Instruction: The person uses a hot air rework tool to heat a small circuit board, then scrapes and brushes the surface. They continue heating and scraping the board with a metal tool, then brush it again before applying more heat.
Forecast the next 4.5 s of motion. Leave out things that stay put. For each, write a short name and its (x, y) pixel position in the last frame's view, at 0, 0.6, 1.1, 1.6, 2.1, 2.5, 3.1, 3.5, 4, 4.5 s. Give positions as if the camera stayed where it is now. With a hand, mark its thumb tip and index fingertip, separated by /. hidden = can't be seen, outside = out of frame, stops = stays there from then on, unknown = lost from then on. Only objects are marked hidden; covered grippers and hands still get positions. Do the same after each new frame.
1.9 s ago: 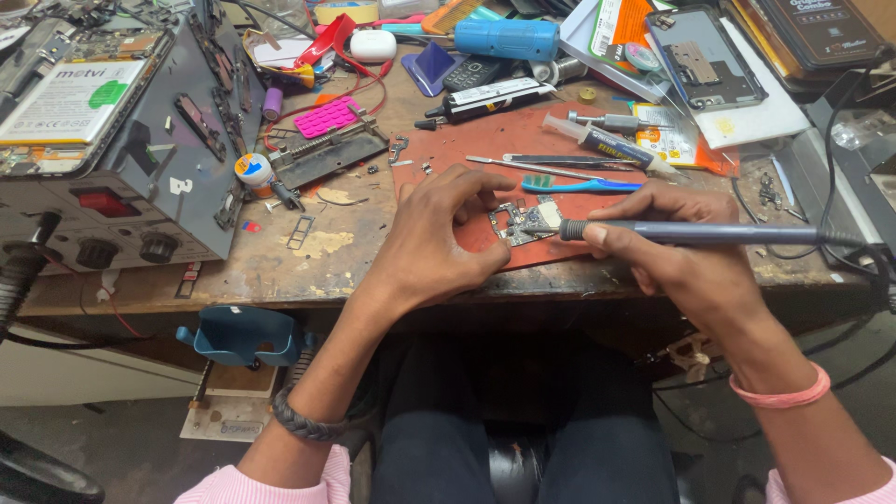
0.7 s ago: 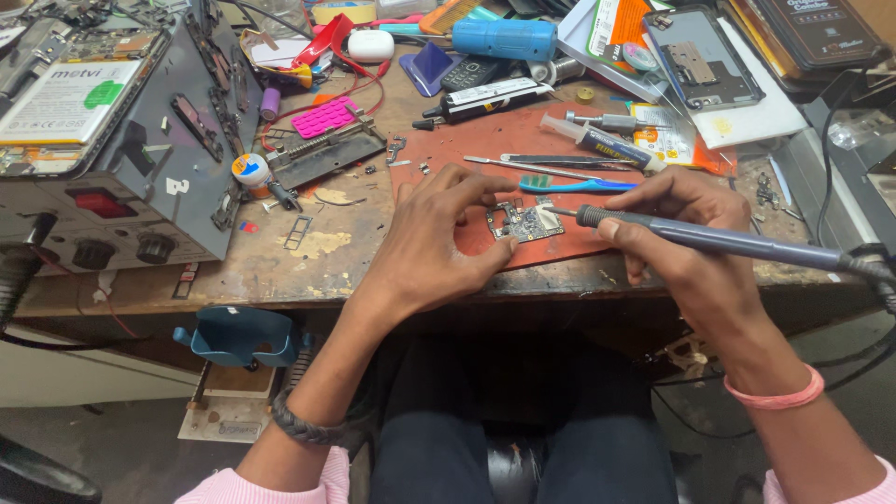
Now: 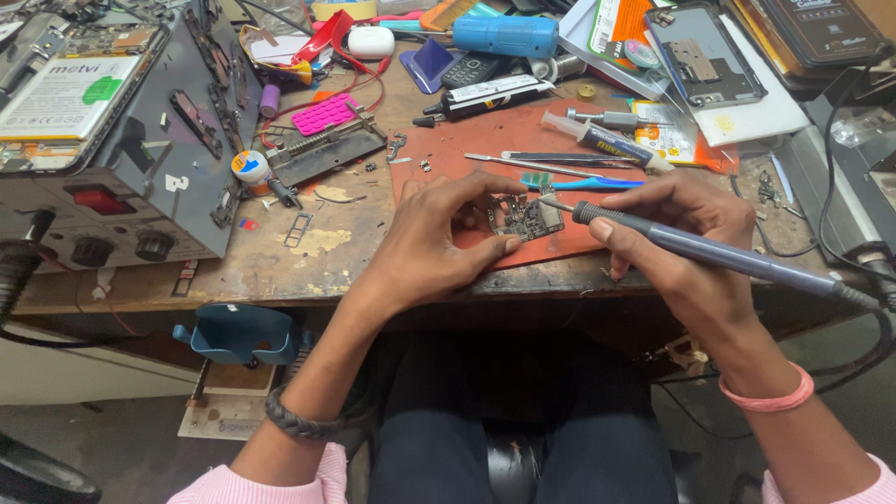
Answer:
blue-grey soldering iron: (692, 246) (695, 246) (699, 244) (694, 248) (697, 256) (695, 258) (728, 237) (730, 235) (727, 235) (704, 240)
small phone circuit board: (526, 217) (528, 216) (529, 216) (528, 216) (529, 216) (529, 216) (502, 214) (473, 199) (498, 207) (508, 216)
left hand: (516, 242)/(521, 190) (515, 241)/(508, 194) (516, 240)/(507, 194) (516, 238)/(507, 191) (515, 237)/(506, 190) (514, 238)/(506, 192) (458, 213)/(485, 191) (489, 205)/(485, 176) (487, 227)/(478, 166) (513, 236)/(508, 178)
right hand: (601, 223)/(610, 207) (604, 223)/(615, 211) (605, 222)/(614, 212) (601, 227)/(612, 217) (605, 230)/(619, 223) (604, 233)/(615, 224) (644, 210)/(655, 202) (645, 206)/(653, 200) (644, 207)/(652, 199) (622, 226)/(620, 213)

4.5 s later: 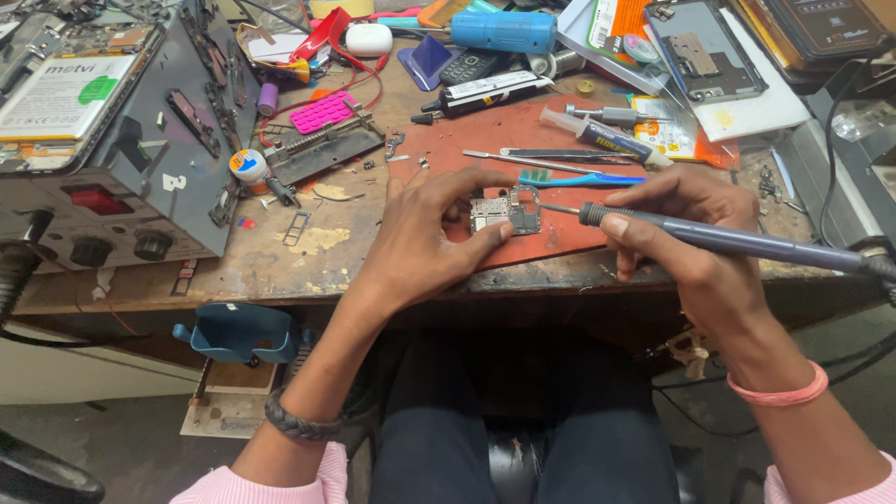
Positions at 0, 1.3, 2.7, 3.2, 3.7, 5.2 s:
blue-grey soldering iron: (700, 235) (694, 249) (689, 253) (699, 237) (689, 241) (695, 247)
right hand: (618, 221)/(616, 208) (601, 242)/(607, 234) (596, 230)/(603, 227) (604, 223)/(605, 216) (595, 224)/(597, 216) (589, 234)/(592, 227)

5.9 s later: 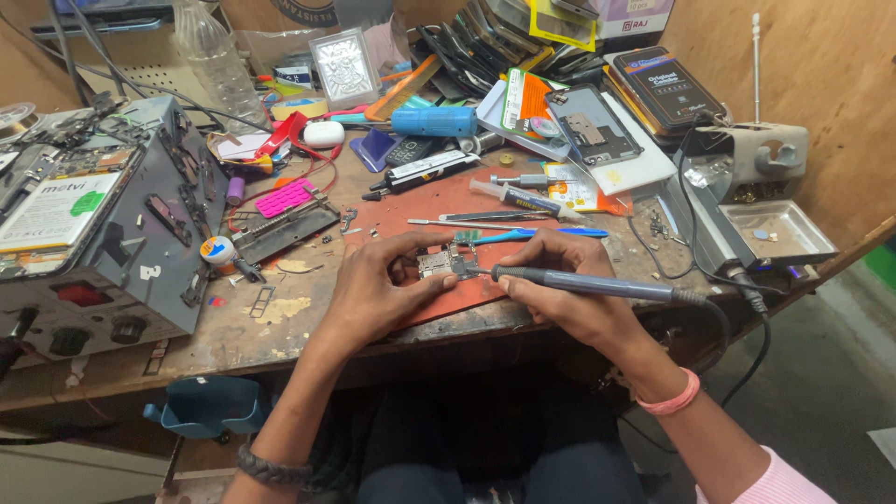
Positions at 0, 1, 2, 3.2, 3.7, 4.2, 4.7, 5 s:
blue-grey soldering iron: (577, 283) (594, 268) (589, 267) (587, 269) (565, 284) stops
right hand: (506, 282)/(506, 273) (521, 259)/(525, 255) (515, 258)/(521, 254) (514, 261)/(519, 258) (494, 279)/(499, 265) stops

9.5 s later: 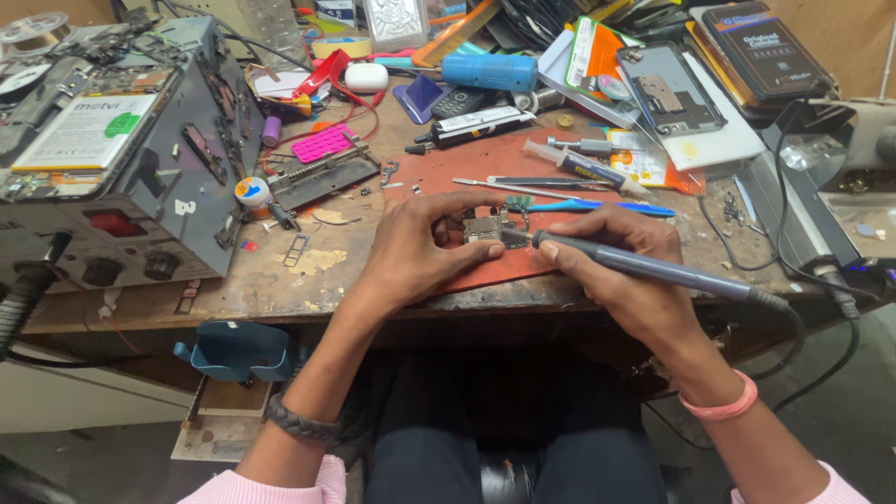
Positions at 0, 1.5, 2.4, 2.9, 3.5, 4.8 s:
blue-grey soldering iron: (630, 263) (650, 267) (661, 265) (651, 264) (661, 261) (656, 273)
right hand: (552, 248)/(556, 235) (561, 255)/(565, 250) (563, 248)/(574, 248) (560, 250)/(570, 250) (571, 237)/(581, 237) (565, 248)/(578, 245)

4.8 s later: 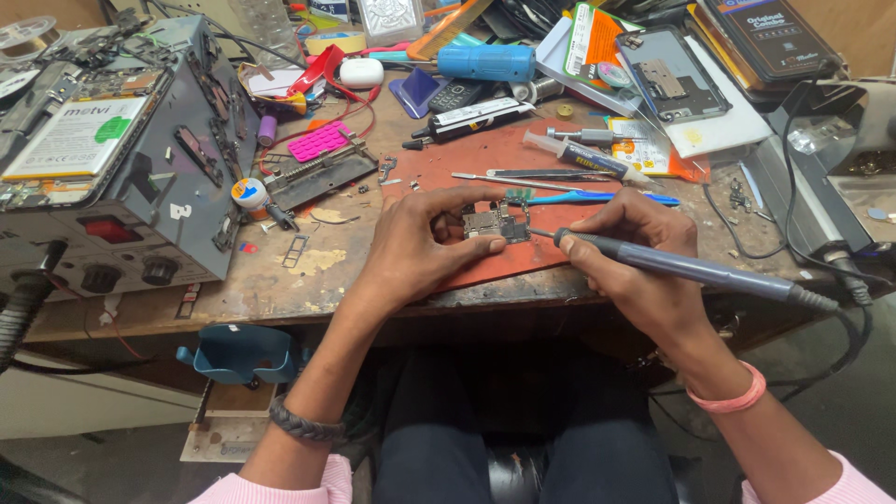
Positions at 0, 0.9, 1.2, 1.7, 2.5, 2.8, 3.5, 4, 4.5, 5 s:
blue-grey soldering iron: (662, 263) (661, 260) (657, 261) (672, 251) (671, 250) (669, 252) outside outside outside outside
right hand: (567, 240)/(580, 237) (567, 239)/(579, 236) (564, 240)/(575, 240) (574, 230)/(588, 230) (574, 231)/(587, 229) (569, 231)/(583, 231) outside outside outside outside

